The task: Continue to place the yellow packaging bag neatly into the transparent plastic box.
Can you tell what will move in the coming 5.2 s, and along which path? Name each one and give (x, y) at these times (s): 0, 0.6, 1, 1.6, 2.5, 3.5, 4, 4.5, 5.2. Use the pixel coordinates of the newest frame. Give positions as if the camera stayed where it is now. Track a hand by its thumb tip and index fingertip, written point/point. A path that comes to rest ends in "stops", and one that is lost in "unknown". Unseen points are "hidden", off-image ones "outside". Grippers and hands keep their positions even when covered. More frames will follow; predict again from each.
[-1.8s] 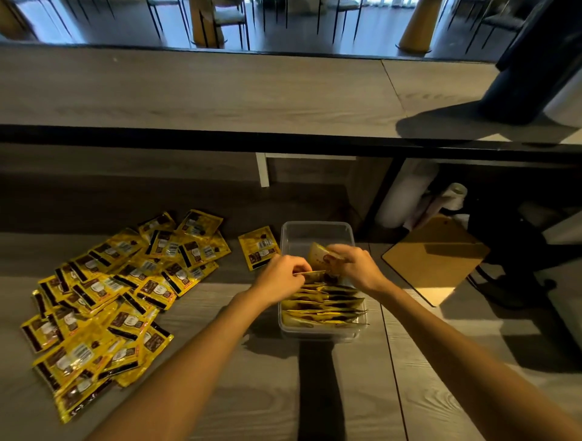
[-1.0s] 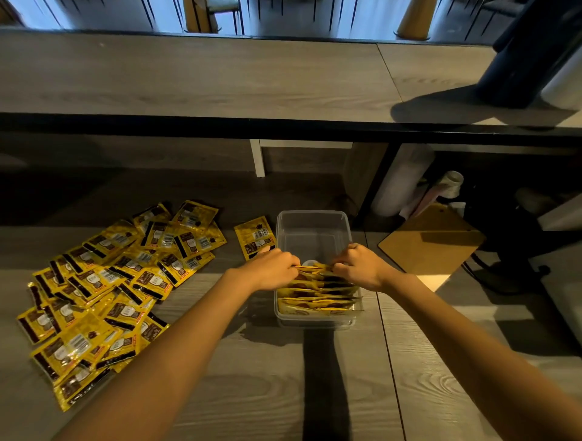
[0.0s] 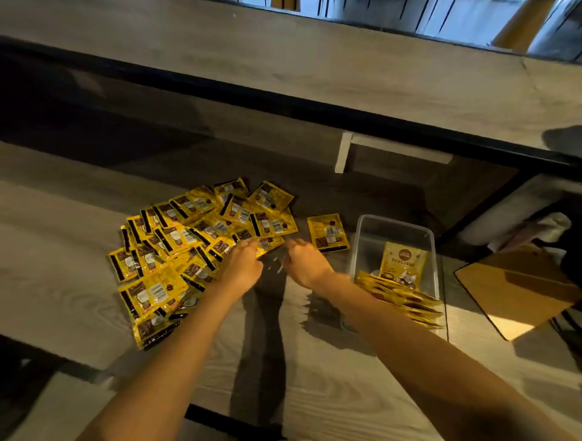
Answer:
yellow sachet: (328, 233) (311, 238) (301, 252) (344, 227) (433, 224) (414, 246) (425, 269) (411, 274) (406, 284)
yellow sachet: (261, 244) (266, 253) (262, 244) (292, 220) (382, 228) (384, 225) (400, 258) (379, 275) (380, 277)
left hand: (257, 257)/(255, 237) (273, 268)/(255, 244) (263, 250)/(264, 231) (289, 211)/(284, 204) (386, 223)/(379, 214) (381, 220)/(383, 211) (388, 250)/(403, 251) (369, 266)/(381, 271) (376, 267)/(383, 266)
right hand: (284, 260)/(288, 247) (299, 244)/(306, 245) (303, 248)/(314, 231) (342, 221)/(335, 219) (449, 224)/(451, 219) (432, 240)/(424, 241) (446, 257)/(440, 258) (412, 263)/(408, 261) (409, 269)/(398, 280)

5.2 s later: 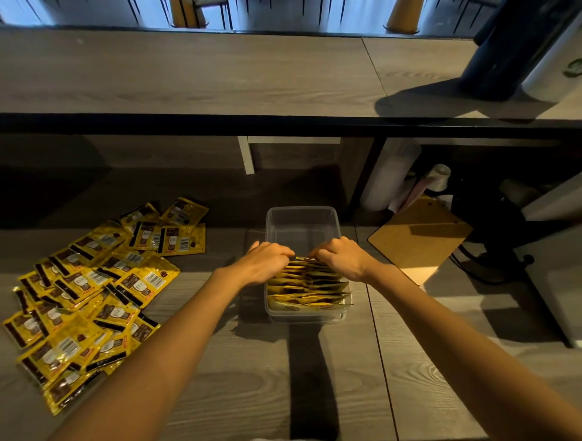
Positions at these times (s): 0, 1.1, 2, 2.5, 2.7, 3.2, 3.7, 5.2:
yellow sachet: hidden hidden hidden hidden hidden (117, 322) (126, 284) (295, 249)
yellow sachet: hidden hidden hidden (136, 335) (131, 342) (190, 319) (196, 316) (314, 230)
left hand: (284, 255)/(296, 253) (270, 268)/(287, 262) (201, 241)/(212, 231) (126, 345)/(76, 326) (115, 342)/(71, 332) (132, 327)/(125, 308) (123, 289)/(134, 287) (285, 249)/(292, 248)
right hand: (314, 249)/(312, 261) (297, 248)/(313, 261) (243, 243)/(236, 228) (153, 346)/(127, 312) (158, 352)/(130, 327) (198, 315)/(200, 301) (196, 313)/(198, 306) (321, 231)/(318, 206)

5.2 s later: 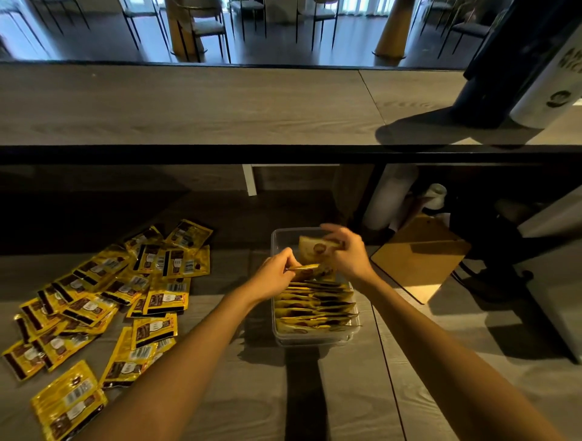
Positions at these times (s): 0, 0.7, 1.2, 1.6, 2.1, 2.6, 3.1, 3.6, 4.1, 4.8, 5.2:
clear plastic box: (313, 287) (313, 287) (307, 370) (307, 369) (313, 370) stops
yellow sachet: (302, 271) (300, 299) (294, 370) (295, 376) (287, 374) hidden hidden hidden hidden hidden hidden
yellow sachet: (319, 251) (324, 297) (322, 370) (323, 375) (324, 372) hidden hidden hidden hidden hidden hidden
yellow sachet: (127, 357) (127, 357) (127, 357) (127, 357) (127, 357) (127, 357) (129, 358) (116, 357) (151, 309) (296, 338) (292, 351)
yellow sachet: (160, 351) (160, 351) (160, 351) (160, 351) (160, 351) (160, 351) (180, 351) (182, 340) (212, 293) (330, 310) (326, 345)
left hand: (291, 271)/(298, 270) (287, 292)/(300, 295) (279, 362)/(294, 361) (288, 367)/(293, 375) (270, 342)/(286, 322) (137, 370)/(115, 340) (151, 368)/(126, 350) (109, 360)/(111, 354) (142, 299)/(141, 283) (294, 321)/(294, 325) (288, 347)/(306, 348)
right hand: (327, 252)/(323, 227) (327, 288)/(312, 290) (327, 369)/(309, 364) (331, 376)/(320, 372) (311, 336)/(305, 339) (176, 359)/(169, 353) (179, 350)/(190, 344) (173, 363)/(182, 337) (203, 288)/(204, 285) (334, 299)/(329, 288) (323, 325)/(331, 342)

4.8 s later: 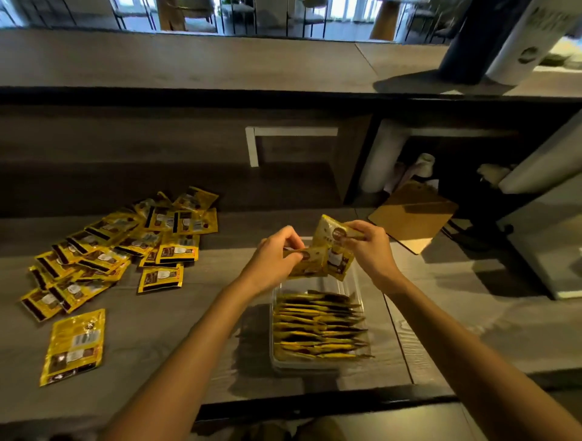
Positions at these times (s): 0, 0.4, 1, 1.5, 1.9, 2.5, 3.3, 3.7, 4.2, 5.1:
yellow sachet: (307, 261) (301, 282) (301, 292) (295, 290) hidden hidden hidden hidden hidden hidden
yellow sachet: (335, 246) (333, 275) (332, 291) (331, 292) hidden hidden hidden hidden hidden hidden
yellow sachet: (74, 346) (74, 346) (74, 346) (74, 346) (74, 346) (98, 330) (131, 316) (193, 281) (301, 259) (300, 287)
yellow sachet: (161, 278) (161, 278) (161, 278) (161, 278) (161, 278) (164, 285) (187, 276) (251, 235) (349, 227) (332, 271)
left hand: (304, 249)/(306, 248) (298, 278)/(314, 280) (299, 279)/(298, 284) (273, 272)/(281, 266) (117, 313)/(121, 301) (120, 328)/(113, 313) (119, 303)/(133, 314) (184, 255)/(176, 275) (292, 238)/(297, 228) (294, 272)/(301, 270)
right hand: (339, 234)/(334, 226) (329, 257)/(337, 268) (333, 282)/(330, 292) (322, 269)/(318, 267) (174, 304)/(168, 287) (156, 305)/(172, 298) (175, 292)/(191, 282) (247, 237)/(245, 224) (360, 230)/(368, 235) (338, 273)/(326, 284)

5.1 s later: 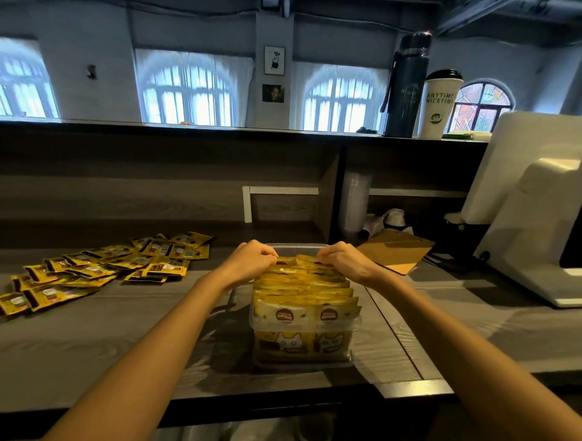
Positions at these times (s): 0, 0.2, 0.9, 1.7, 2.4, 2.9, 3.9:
yellow sachet: hidden hidden hidden (84, 272) (117, 295) (143, 293) (262, 210)
yellow sachet: (167, 267) (167, 267) (166, 268) (165, 268) (181, 294) (194, 295) (307, 206)
left hand: (277, 254)/(285, 259) (276, 254)/(278, 272) (221, 217)/(231, 215) (116, 295)/(91, 274) (122, 293)/(114, 288) (128, 300)/(136, 296) (248, 188)/(250, 184)
right hand: (320, 254)/(310, 270) (318, 256)/(311, 272) (258, 215)/(255, 216) (138, 289)/(151, 265) (169, 293)/(192, 280) (189, 304)/(193, 292) (313, 180)/(306, 184)

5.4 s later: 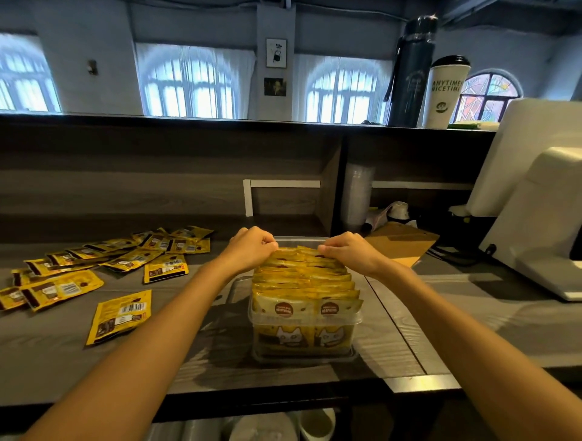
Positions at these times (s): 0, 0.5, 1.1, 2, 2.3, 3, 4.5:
yellow sachet: (120, 316) (120, 316) (120, 316) (86, 308) (97, 311) (123, 261) (281, 254)
yellow sachet: (166, 267) (166, 267) (166, 267) (165, 274) (176, 291) (179, 243) (315, 252)
left hand: (278, 242)/(279, 255) (272, 235)/(275, 235) (116, 266)/(118, 264) (127, 303)/(110, 286) (124, 301)/(122, 288) (128, 240)/(134, 243) (278, 239)/(285, 243)
right hand: (315, 246)/(313, 260) (309, 233)/(308, 249) (172, 265)/(164, 261) (160, 289)/(169, 295) (155, 289)/(181, 285) (176, 245)/(180, 239) (321, 245)/(314, 245)

